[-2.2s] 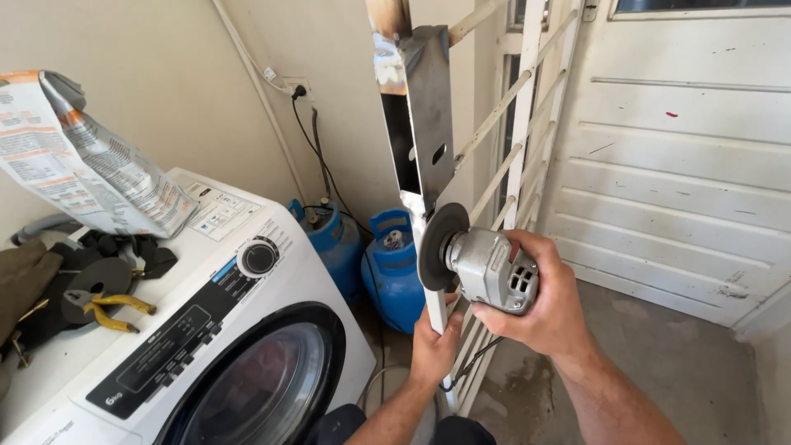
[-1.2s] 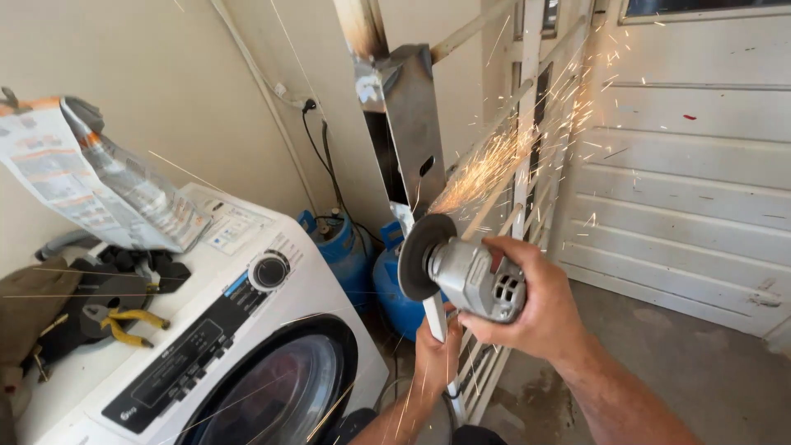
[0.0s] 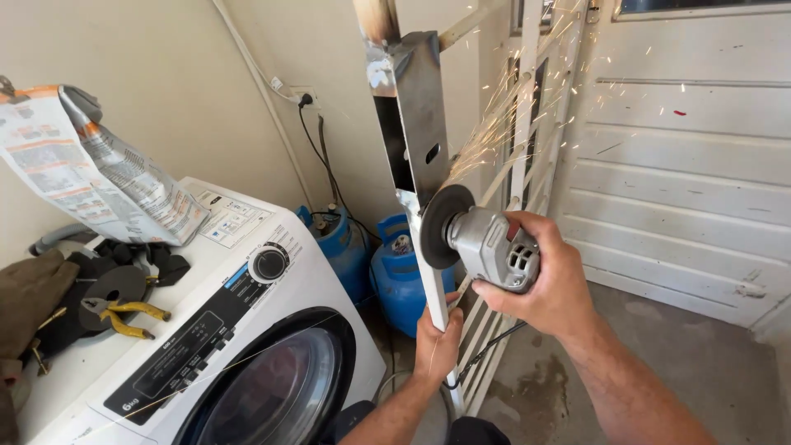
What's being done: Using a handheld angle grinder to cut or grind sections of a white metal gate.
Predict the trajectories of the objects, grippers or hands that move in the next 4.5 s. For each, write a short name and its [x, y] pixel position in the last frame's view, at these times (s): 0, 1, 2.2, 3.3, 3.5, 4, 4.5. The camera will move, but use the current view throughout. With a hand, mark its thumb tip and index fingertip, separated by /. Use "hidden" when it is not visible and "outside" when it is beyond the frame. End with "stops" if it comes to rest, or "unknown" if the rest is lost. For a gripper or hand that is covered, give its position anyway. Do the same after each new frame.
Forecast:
grey angle grinder: [482, 244] [474, 263] [479, 265] [459, 288] [475, 267] [483, 254] [486, 252]
right hand: [478, 294]/[506, 222] [476, 312]/[493, 237] [481, 313]/[507, 233] [464, 330]/[490, 253] [469, 322]/[506, 239] [483, 300]/[505, 234] [486, 300]/[507, 227]

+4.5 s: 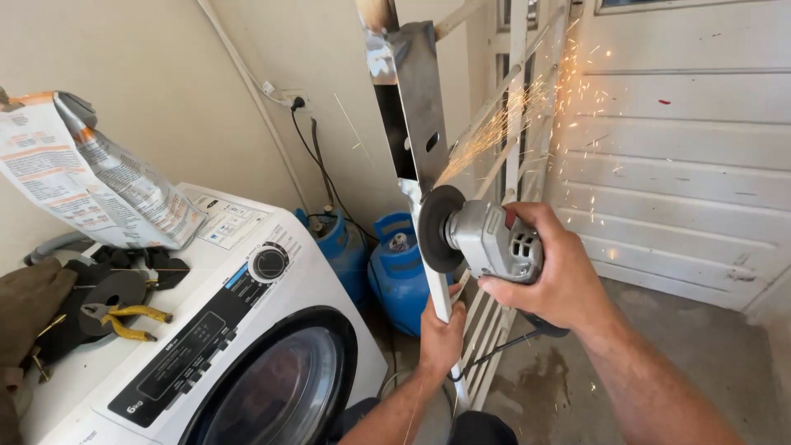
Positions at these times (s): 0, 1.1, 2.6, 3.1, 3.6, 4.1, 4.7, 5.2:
grey angle grinder: [483, 239] [485, 238] [480, 251] [467, 259] [458, 265] [469, 272] [449, 268] [472, 279]
left hand: [459, 304]/[461, 288] [459, 303]/[460, 286] [459, 305]/[458, 286] [459, 307]/[457, 283] [460, 306]/[456, 280] [458, 307]/[457, 284] [460, 301]/[455, 274] [472, 310]/[471, 305]
right hand: [485, 285]/[503, 214] [484, 286]/[504, 215] [476, 300]/[501, 225] [464, 296]/[495, 229] [457, 299]/[486, 233] [468, 315]/[498, 244] [455, 308]/[481, 240] [470, 331]/[507, 250]

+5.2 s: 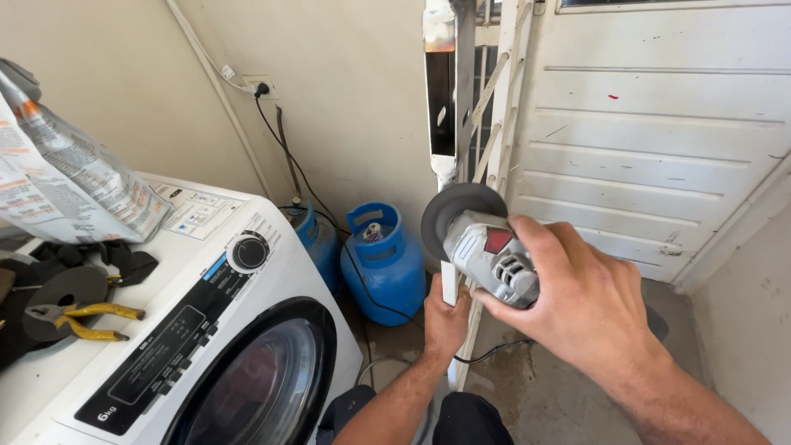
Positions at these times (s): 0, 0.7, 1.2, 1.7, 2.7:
grey angle grinder: [483, 250] [501, 236] [491, 241] [505, 226] [510, 211]
left hand: [464, 289]/[462, 285] [466, 289]/[463, 277] [466, 289]/[462, 275] stops
right hand: [482, 300]/[518, 220] [493, 290]/[537, 209] [490, 293]/[527, 214] [500, 281]/[532, 201] [511, 257]/[526, 190]

